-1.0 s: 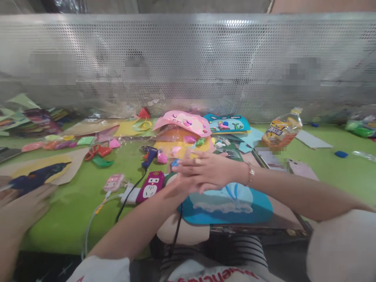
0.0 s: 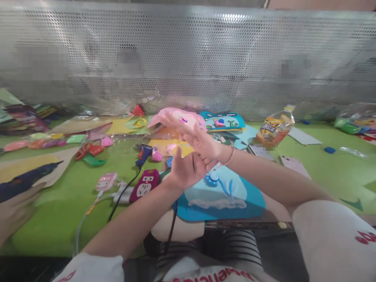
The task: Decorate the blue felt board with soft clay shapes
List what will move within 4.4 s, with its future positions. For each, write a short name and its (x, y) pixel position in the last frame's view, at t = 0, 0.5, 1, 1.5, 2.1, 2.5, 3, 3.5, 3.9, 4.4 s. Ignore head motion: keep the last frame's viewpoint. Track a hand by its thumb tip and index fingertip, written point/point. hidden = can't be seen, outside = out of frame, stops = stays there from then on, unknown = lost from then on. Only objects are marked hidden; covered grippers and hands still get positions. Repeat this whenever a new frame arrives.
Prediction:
small piece of black clay: (194, 163) (198, 168) (200, 173) (200, 161) hidden hidden hidden hidden hidden (203, 167)

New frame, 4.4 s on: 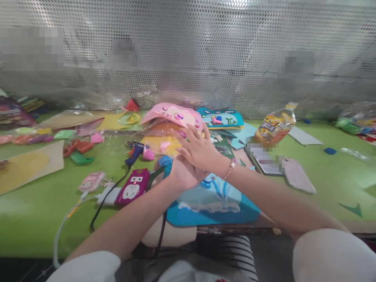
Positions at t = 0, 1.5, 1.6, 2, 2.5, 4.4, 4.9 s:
left hand: (190, 148)/(203, 140) (186, 147)/(202, 141) (188, 147)/(205, 141) (191, 152)/(205, 144) (191, 150)/(209, 146) (181, 144)/(201, 139) (191, 145)/(206, 145)
right hand: (177, 149)/(172, 131) (182, 141)/(176, 130) (176, 149)/(171, 134) (177, 152)/(170, 135) (173, 154)/(163, 138) (177, 134)/(165, 120) (172, 156)/(160, 143)

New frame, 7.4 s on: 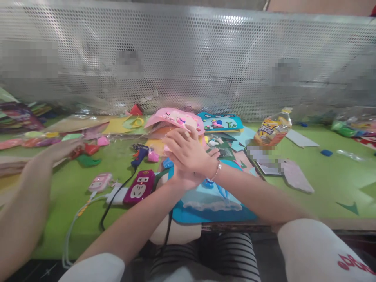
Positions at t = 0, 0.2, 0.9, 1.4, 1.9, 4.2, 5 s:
small piece of black clay: hidden hidden hidden (199, 169) (200, 171) (223, 160) (221, 161)

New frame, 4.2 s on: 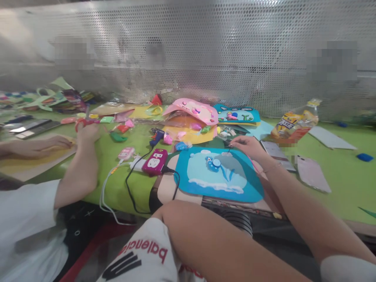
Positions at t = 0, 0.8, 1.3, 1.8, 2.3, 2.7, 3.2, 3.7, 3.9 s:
small piece of black clay: (230, 148) (228, 150) (227, 150) (215, 157) (183, 182) (184, 188) (189, 185) (187, 187) (187, 188)
right hand: (230, 144)/(230, 146) (230, 144)/(229, 146) (229, 145)/(229, 147) (216, 148)/(216, 150) (182, 175)/(184, 177) (183, 182)/(184, 183) stops

